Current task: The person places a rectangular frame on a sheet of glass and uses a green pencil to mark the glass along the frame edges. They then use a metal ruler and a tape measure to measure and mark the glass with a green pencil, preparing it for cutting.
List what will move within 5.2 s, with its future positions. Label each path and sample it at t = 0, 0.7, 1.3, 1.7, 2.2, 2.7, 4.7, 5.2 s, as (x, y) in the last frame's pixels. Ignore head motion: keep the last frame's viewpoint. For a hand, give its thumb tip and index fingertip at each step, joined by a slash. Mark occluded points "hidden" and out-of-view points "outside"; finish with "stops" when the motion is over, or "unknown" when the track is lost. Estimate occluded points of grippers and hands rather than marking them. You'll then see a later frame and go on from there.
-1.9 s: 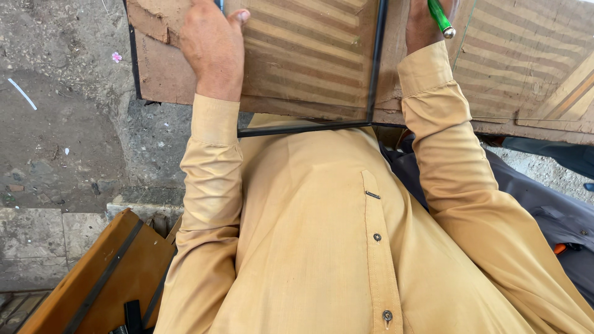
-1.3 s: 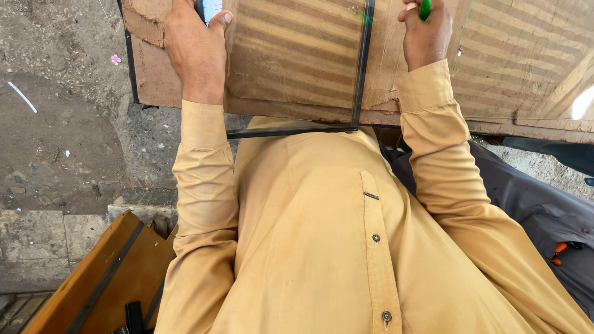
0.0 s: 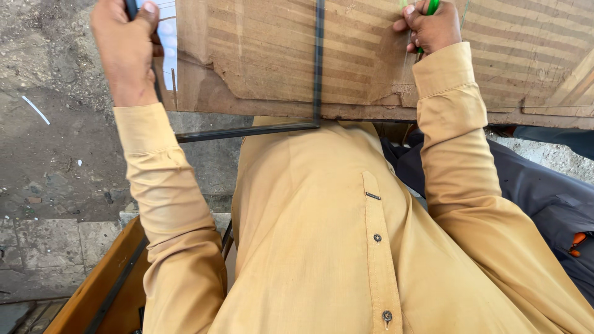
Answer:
black rectangular frame with glass: (237, 56) (169, 43) (159, 28) (159, 24) (152, 9) outside outside hidden
green glass cutter: (432, 9) (438, 8) (444, 7) (303, 48) (278, 53) (447, 33) outside outside
left hand: outside/(153, 1) (72, 2)/(80, 13) (73, 15)/(81, 18) (86, 17)/(86, 17) (84, 23)/(85, 19) outside outside outside
right hand: (408, 5)/(407, 15) (444, 4)/(442, 11) outside (296, 59)/(307, 53) (269, 72)/(282, 62) (427, 49)/(438, 39) outside unknown

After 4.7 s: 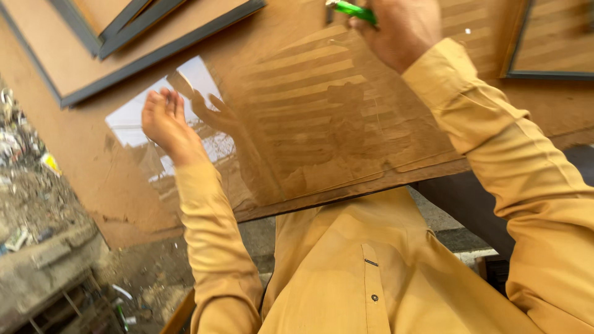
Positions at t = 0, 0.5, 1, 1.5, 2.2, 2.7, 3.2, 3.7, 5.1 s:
green glass cutter: (355, 11) (323, 66) (297, 111) (275, 150) (265, 107) (234, 97) (199, 87) (218, 110) (420, 222)
clear glass sheet: (246, 130) (246, 130) (246, 130) (238, 131) (222, 138) (218, 138) (203, 142) (204, 137) (180, 124)
stack of dark picture frames: (125, 32) (67, 92) hidden hidden hidden hidden hidden hidden outside
left hand: (156, 92)/(158, 86) (95, 66)/(130, 64) (133, 95)/(119, 86) (200, 177)/(162, 173) (174, 197)/(173, 193) (211, 208)/(221, 201) (172, 193)/(147, 186) (186, 177)/(152, 168) (328, 206)/(333, 206)

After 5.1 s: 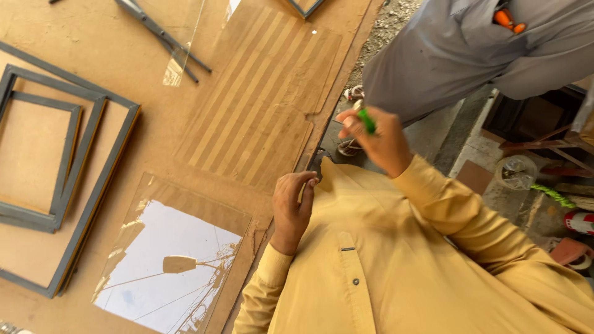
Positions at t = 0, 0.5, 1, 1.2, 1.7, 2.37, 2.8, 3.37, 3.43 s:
green glass cutter: (366, 120) (349, 168) (257, 207) (257, 217) (247, 242) (265, 204) (344, 202) (526, 185) (553, 180)
left hand: (311, 180)/(312, 175) (308, 195)/(306, 189) (145, 313)/(136, 313) (177, 299)/(174, 295) (248, 237)/(267, 227) (281, 199)/(284, 200) (365, 202)/(374, 200) (548, 183)/(551, 183) (579, 173)/(578, 174)
right hand: (346, 117)/(339, 118) (330, 160)/(321, 155) (258, 216)/(251, 203) (252, 228)/(250, 215) (254, 238)/(240, 235) (352, 142)/(350, 144) (482, 164)/(474, 162) outside outside

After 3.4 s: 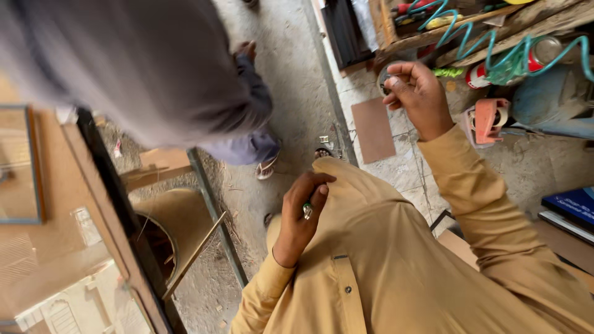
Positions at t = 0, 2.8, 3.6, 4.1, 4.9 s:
green glass cutter: (307, 210) hidden outside outside outside
long black ruler: hidden hidden (197, 299) outside outside
green and white marking pencil: hidden outside (328, 175) (242, 298) outside
right hand: (394, 79)/(392, 69) outside (324, 174)/(308, 159) (233, 299)/(221, 305) outside

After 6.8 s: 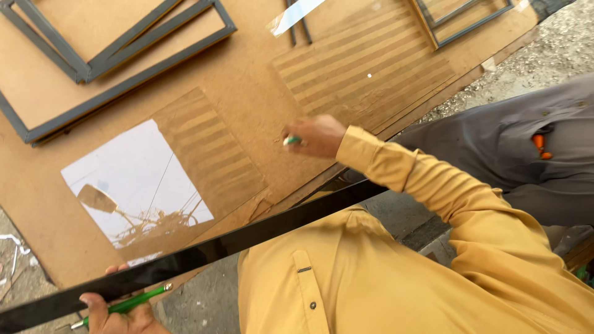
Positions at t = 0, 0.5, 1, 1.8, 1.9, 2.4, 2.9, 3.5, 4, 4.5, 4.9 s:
green glass cutter: (125, 305) (124, 275) (111, 286) (84, 296) (76, 302) (88, 315) outside outside outside (71, 333) (76, 319)
clear glass sheet: (162, 176) (162, 176) (162, 176) (162, 176) (162, 176) (162, 176) (178, 177) (180, 174) (182, 172) (177, 172) (170, 168)
long black ruler: (213, 249) (219, 192) (212, 186) (182, 195) (178, 203) (192, 238) (182, 270) (170, 270) (158, 274) (147, 271) (161, 236)
green and white marking pencil: (297, 140) (296, 144) (273, 145) (232, 164) (230, 169) (222, 187) (203, 164) (184, 158) (157, 151) (146, 156) (143, 143)
left hand: (81, 299)/(97, 277) (74, 275)/(89, 256) (63, 290)/(78, 269) (35, 299)/(55, 279) (32, 302)/(52, 283) (50, 308)/(66, 297) (59, 333)/(74, 321) (53, 329)/(69, 317) (44, 330)/(60, 319) (32, 328)/(46, 318) (33, 317)/(51, 303)
right hand: (289, 149)/(288, 137) (273, 175)/(272, 148) (258, 168)/(241, 147) (218, 183)/(200, 160) (216, 190)/(199, 166) (213, 203)/(197, 181) (183, 190)/(162, 171) (160, 181)/(144, 159) (129, 170)/(144, 159) (120, 174)/(130, 158) (120, 162)/(124, 147)

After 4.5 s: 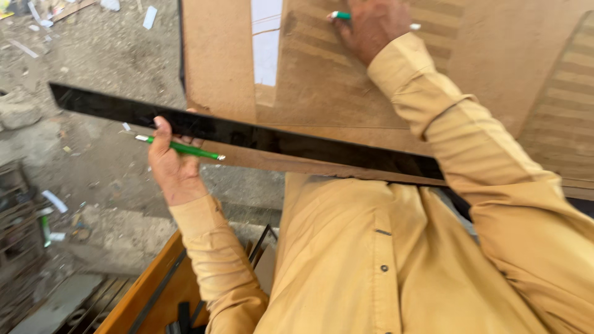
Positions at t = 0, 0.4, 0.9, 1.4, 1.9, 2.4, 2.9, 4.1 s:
green glass cutter: (184, 148) (184, 131) (195, 66) (174, 30) (178, 18) (179, 9) (182, 4) outside
clear glass sheet: (353, 51) (347, 40) (339, 54) stops
long black ruler: (269, 140) (292, 110) (330, 27) outside outside outside outside outside
green and white marking pencil: (371, 20) (392, 3) (460, 37) outside outside outside stops
left hand: (156, 119)/(167, 115) (153, 102)/(168, 98) (167, 33)/(181, 29) outside/(189, 17) outside/(193, 9) outside/(192, 2) outside outside
right hand: (329, 19)/(351, 4) (346, 6)/outside (426, 43)/outside (426, 11)/outside outside outside outside outside

